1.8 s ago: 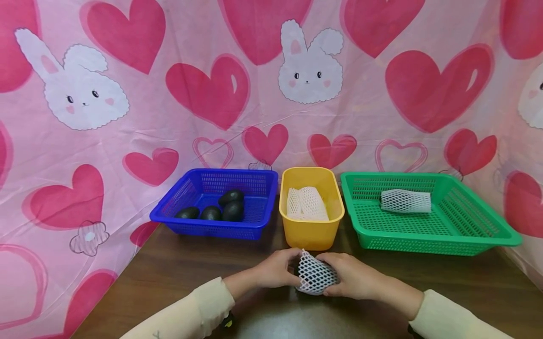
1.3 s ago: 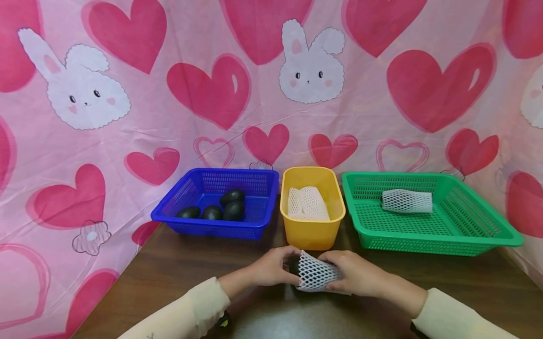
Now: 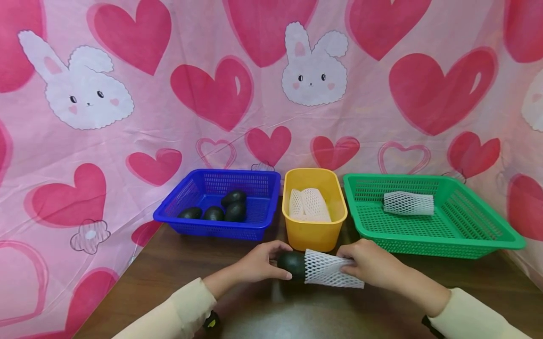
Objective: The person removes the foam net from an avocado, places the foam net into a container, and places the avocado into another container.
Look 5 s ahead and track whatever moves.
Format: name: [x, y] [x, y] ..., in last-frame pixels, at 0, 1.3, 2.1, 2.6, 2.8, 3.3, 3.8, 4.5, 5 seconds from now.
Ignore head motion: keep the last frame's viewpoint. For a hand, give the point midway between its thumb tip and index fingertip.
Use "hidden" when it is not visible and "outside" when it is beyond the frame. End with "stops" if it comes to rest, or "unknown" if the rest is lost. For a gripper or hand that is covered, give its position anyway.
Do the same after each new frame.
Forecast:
dark green avocado: [296, 266] [286, 262] [285, 260] [285, 261] [284, 260] [283, 260] [283, 259] [280, 255] [265, 230]
white foam net: [333, 269] [338, 202] [322, 187] [321, 186] [321, 187] [321, 185] [321, 185] [322, 196] [324, 196]
left hand: [292, 267] [281, 263] [279, 261] [279, 262] [279, 262] [278, 262] [277, 260] [274, 255] [259, 232]
right hand: [339, 273] [348, 208] [331, 190] [328, 192] [325, 192] [322, 196] [322, 200] [320, 197] [306, 199]

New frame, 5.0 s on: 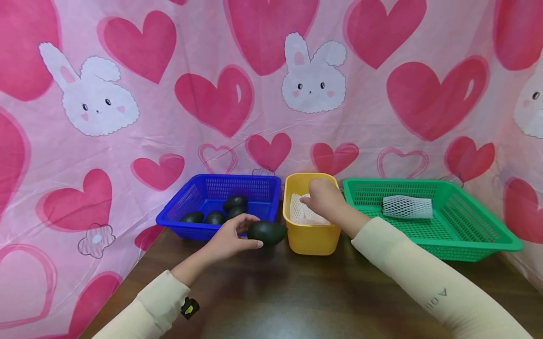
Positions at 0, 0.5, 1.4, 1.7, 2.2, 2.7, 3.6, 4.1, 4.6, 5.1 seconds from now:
dark green avocado: [266, 233] [247, 207] [251, 199] [254, 199] [257, 200] [259, 205] [262, 210] stops
left hand: [261, 234] [242, 208] [249, 199] [253, 200] [257, 201] [259, 207] [259, 212] stops
right hand: [306, 202] [278, 213] [261, 242] [265, 233] stops

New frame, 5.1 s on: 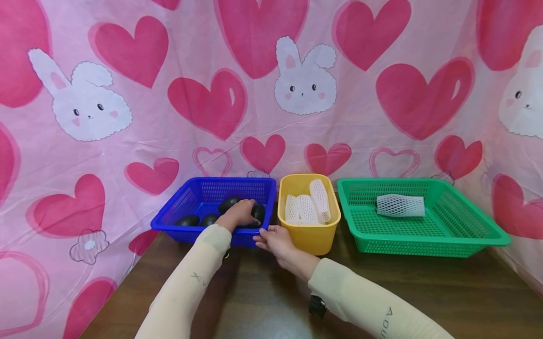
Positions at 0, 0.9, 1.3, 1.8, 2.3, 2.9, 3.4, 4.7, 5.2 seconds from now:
left hand: [257, 215] [257, 203] [261, 201] [282, 210] [318, 228] [354, 251] [363, 244] [367, 236] [368, 237]
right hand: [259, 232] [266, 240] [279, 237] [312, 224] [354, 204] [382, 197] [392, 196] [394, 201] [394, 203]

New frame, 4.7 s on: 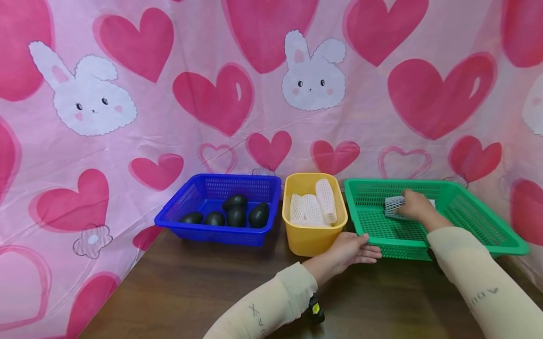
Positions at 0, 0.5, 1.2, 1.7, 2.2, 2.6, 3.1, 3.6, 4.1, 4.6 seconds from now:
dark green avocado: [399, 207] [399, 207] [399, 208] [399, 210] [399, 212] [399, 214] [398, 208] [396, 198] [395, 197] [386, 203]
white foam net: [403, 207] [402, 207] [402, 208] [401, 210] [400, 212] [400, 214] [399, 209] [397, 199] [396, 199] [387, 204]

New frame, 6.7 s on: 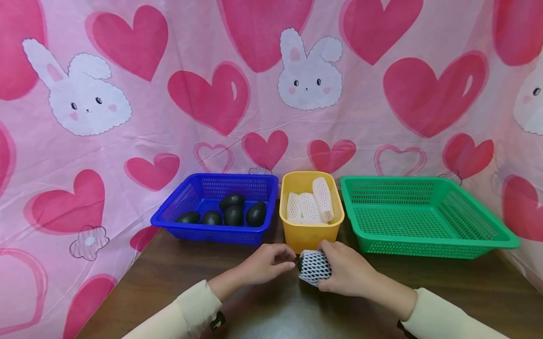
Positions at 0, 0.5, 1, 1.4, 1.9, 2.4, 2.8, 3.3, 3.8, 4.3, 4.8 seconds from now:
dark green avocado: [316, 267] [311, 275] [312, 274] [313, 274] [312, 274] [312, 273] [310, 272] [307, 272] [302, 270] [298, 269] [292, 268]
left hand: [296, 266] [294, 272] [296, 274] [297, 274] [297, 275] [300, 275] [305, 275] [305, 277] [301, 276] [299, 272] [293, 271]
right hand: [318, 272] [310, 280] [310, 277] [311, 276] [322, 277] [321, 278] [321, 279] [323, 280] [326, 278] [329, 279] [336, 276]

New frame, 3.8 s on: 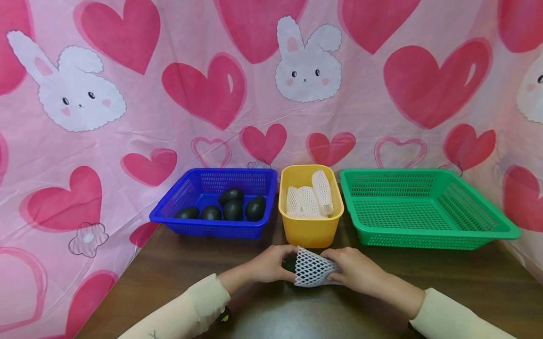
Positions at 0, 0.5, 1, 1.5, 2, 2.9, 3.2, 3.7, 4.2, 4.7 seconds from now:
dark green avocado: [302, 265] [297, 263] [292, 263] [287, 262] [282, 261] [281, 261] stops
white foam net: [317, 268] [320, 268] [327, 267] [336, 256] [332, 234] [315, 183] [309, 183] [302, 190] stops
left hand: [301, 270] [299, 267] [292, 266] [286, 264] [282, 264] [281, 264] [281, 265] [281, 265] stops
right hand: [325, 273] [329, 273] [336, 270] [346, 260] [341, 237] [323, 189] [316, 191] [310, 190] [309, 196] [308, 197]

